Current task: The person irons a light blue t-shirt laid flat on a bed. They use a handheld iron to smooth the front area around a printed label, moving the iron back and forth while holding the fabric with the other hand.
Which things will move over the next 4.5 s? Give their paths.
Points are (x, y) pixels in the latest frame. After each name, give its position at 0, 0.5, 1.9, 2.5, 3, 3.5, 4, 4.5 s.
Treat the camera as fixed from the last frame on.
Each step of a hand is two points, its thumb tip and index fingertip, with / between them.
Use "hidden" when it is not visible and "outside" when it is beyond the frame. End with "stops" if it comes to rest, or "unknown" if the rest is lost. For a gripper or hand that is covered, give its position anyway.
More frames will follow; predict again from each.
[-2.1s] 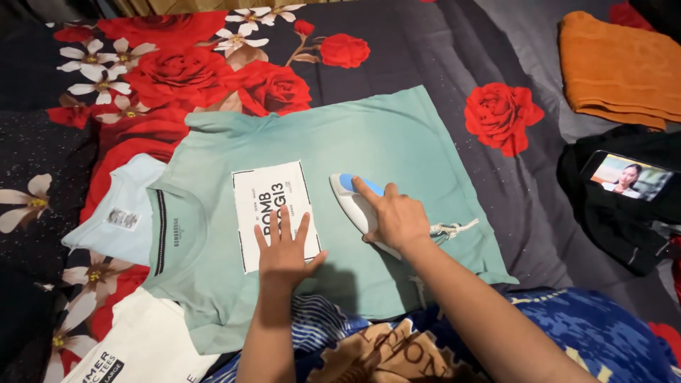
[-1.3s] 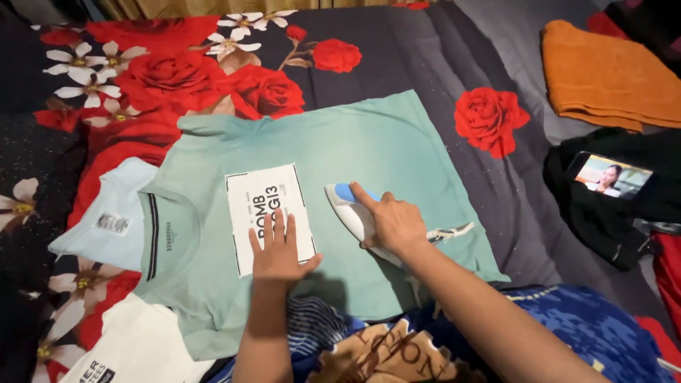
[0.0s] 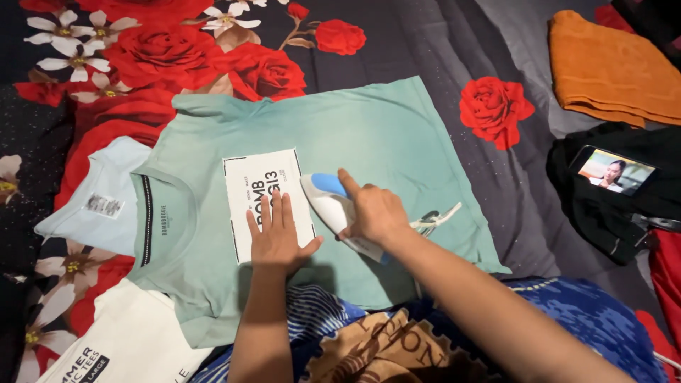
white and blue corded iron: (344, 215) (347, 201) (354, 235) (373, 241) (358, 231) (347, 209) (343, 180) (342, 164)
left hand: (321, 241)/(282, 195) (321, 251)/(289, 195) (281, 224)/(263, 198) (320, 248)/(279, 196) (322, 251)/(277, 193) (325, 249)/(290, 193) (323, 246)/(297, 195) (324, 248)/(299, 198)
right hand: (344, 242)/(343, 167) (347, 227)/(348, 157) (357, 244)/(364, 219) (378, 255)/(382, 229) (356, 238)/(369, 216) (342, 214)/(360, 196) (336, 185)/(354, 167) (333, 164)/(355, 149)

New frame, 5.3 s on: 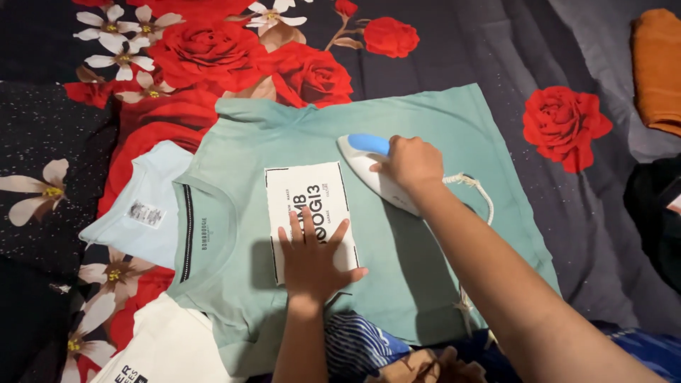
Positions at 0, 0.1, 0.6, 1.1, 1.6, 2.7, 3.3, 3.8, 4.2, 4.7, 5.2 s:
white and blue corded iron: (381, 172) (395, 170) (427, 181) (397, 223) (396, 223) (392, 214) (407, 207) (456, 193) (496, 189) (490, 200) (419, 219)
left hand: (368, 272)/(345, 219) (367, 272)/(345, 219) (367, 268)/(345, 218) (366, 269)/(332, 213) (366, 265)/(332, 214) (360, 263)/(340, 214) (360, 263)/(339, 216) (362, 263)/(341, 215) (360, 262)/(340, 214) (357, 263)/(333, 216) (362, 268)/(320, 216)
right hand: (371, 172)/(395, 156) (382, 169)/(410, 157) (420, 180)/(450, 172) (395, 230)/(408, 208) (401, 237)/(410, 214) (381, 229)/(409, 198) (396, 221)/(426, 193) (442, 202)/(476, 180) (477, 194)/(522, 175) (480, 205)/(514, 182) (412, 227)/(437, 205)

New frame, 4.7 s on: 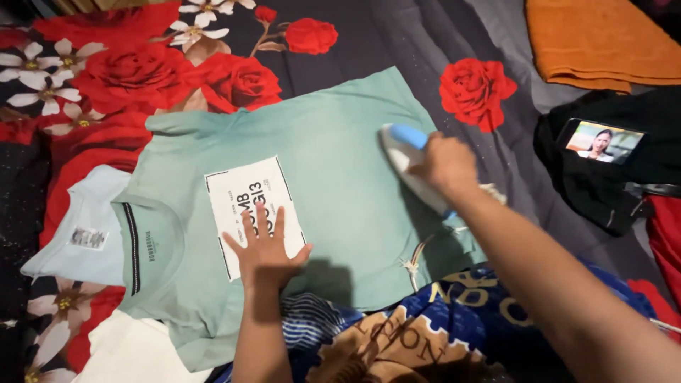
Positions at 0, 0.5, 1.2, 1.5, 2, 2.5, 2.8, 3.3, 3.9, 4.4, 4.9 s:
white and blue corded iron: (417, 167) (357, 195) (440, 142) (461, 143) (366, 152) (353, 159) (380, 143) (437, 123) (401, 127) (305, 167) (328, 121)
left hand: (309, 247)/(278, 207) (314, 251)/(266, 210) (314, 255)/(266, 211) (312, 254)/(266, 211) (315, 254)/(267, 210) (313, 256)/(266, 213) (311, 254)/(265, 211) (311, 255)/(263, 211) (310, 254)/(264, 207) (295, 234)/(255, 201) (294, 239)/(255, 200)
right hand: (409, 173)/(435, 147) (352, 204)/(371, 179) (426, 146)/(455, 131) (446, 142)/(475, 128) (358, 159)/(381, 131) (343, 165)/(365, 141) (368, 148)/(394, 125) (423, 125)/(451, 112) (394, 133)/(418, 107) (301, 176)/(314, 151) (320, 125)/(341, 102)

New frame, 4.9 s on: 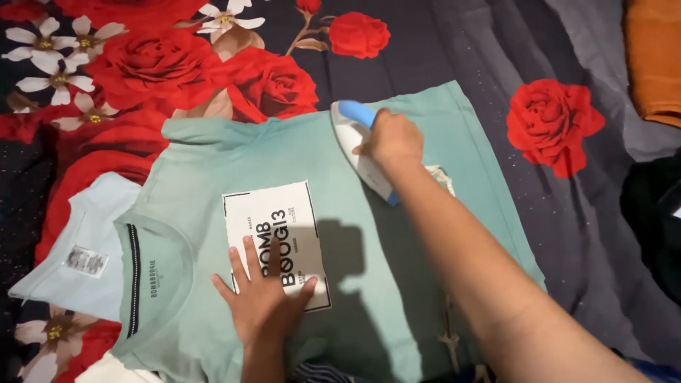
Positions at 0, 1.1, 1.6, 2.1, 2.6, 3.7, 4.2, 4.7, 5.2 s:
white and blue corded iron: (365, 148) (511, 121) (406, 179) (360, 230) (416, 214) (496, 207) (471, 259) (532, 295) (546, 290)
right hand: (355, 152)/(383, 127) (494, 126)/(544, 116) (419, 171)/(428, 155) (359, 237)/(381, 214) (405, 211)/(436, 196) (495, 216)/(521, 187) (477, 273)/(484, 242) (535, 311)/(551, 281) (548, 306)/(572, 275)

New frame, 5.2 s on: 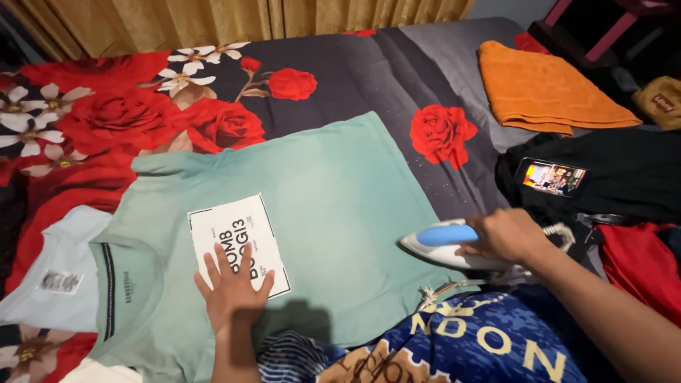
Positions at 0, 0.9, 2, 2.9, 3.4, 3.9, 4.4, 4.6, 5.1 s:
white and blue corded iron: (458, 245) (320, 236) (290, 269) (244, 241) (243, 282) (265, 320) (254, 252) (239, 257) (238, 216)
left hand: (271, 274)/(245, 244) (272, 269)/(243, 241) (233, 279)/(202, 262) (163, 283)/(152, 263) (193, 244)/(209, 234) (210, 277)/(191, 259) (239, 303)/(163, 272) (248, 316)/(166, 274) (254, 315)/(181, 273)
right hand: (460, 255)/(473, 231) (314, 241)/(333, 224) (290, 283)/(309, 250) (253, 254)/(253, 223) (257, 292)/(253, 263) (285, 333)/(282, 304) (272, 265)/(271, 238) (252, 266)/(250, 240) (244, 227)/(246, 200)

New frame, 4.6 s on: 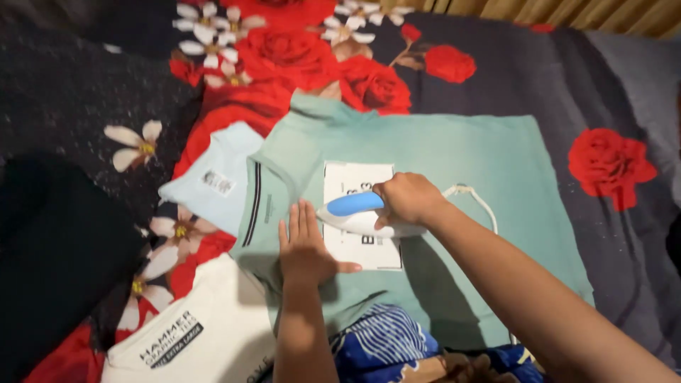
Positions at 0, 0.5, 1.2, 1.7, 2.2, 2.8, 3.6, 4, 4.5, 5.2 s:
white and blue corded iron: (370, 214) (375, 167) (429, 187) (519, 232) (567, 240) (579, 239) (675, 192) (661, 199) (662, 219) outside
left hand: (360, 271)/(303, 204) (363, 272)/(310, 208) (364, 275)/(316, 207) (370, 271)/(323, 202) (366, 274)/(324, 206) (368, 268)/(327, 202) (370, 239)/(327, 195) (371, 239)/(338, 197) (371, 243)/(341, 200) (387, 286)/(356, 216)
right hand: (381, 227)/(385, 202) (379, 187)/(387, 163) (423, 197)/(439, 171) (499, 240)/(525, 222) (539, 238)/(574, 225) (575, 227)/(590, 239) (652, 215)/(661, 224) (637, 222)/(662, 228) (622, 237)/(650, 233) (497, 302)/(505, 300)

